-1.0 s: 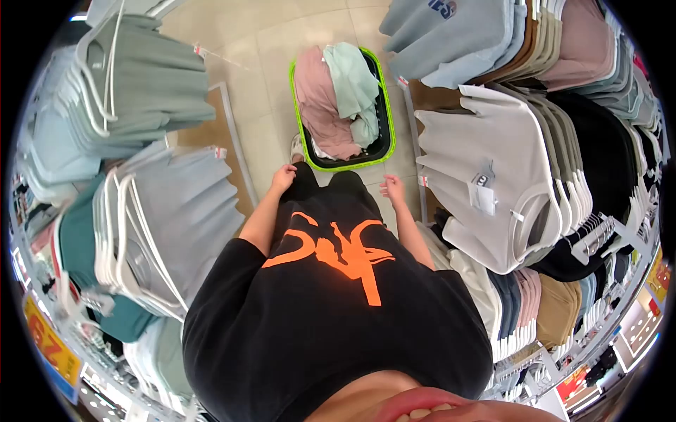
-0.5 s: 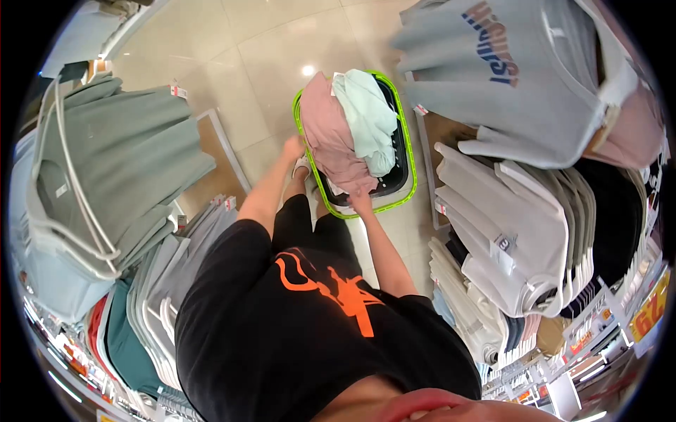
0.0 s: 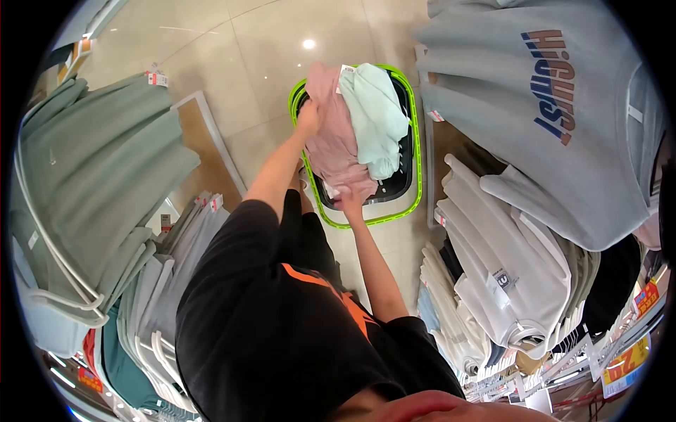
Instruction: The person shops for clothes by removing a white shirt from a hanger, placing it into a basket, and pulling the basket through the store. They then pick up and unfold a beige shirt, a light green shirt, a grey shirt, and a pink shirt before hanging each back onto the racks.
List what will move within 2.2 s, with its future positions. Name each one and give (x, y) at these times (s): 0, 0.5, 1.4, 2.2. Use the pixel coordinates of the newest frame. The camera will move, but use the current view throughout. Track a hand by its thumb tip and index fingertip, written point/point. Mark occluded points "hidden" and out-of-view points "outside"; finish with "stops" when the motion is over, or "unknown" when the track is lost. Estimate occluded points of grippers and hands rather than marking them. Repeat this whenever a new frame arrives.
pink shirt: (334, 135) (350, 206) (424, 299) (406, 295)
left hand: (322, 110)/(319, 104) (366, 297)/(372, 291) (368, 349)/(385, 334) (409, 406)/(415, 400)
right hand: (341, 194)/(344, 181) (361, 266)/(372, 242) outside/(436, 421) (435, 381)/(435, 376)

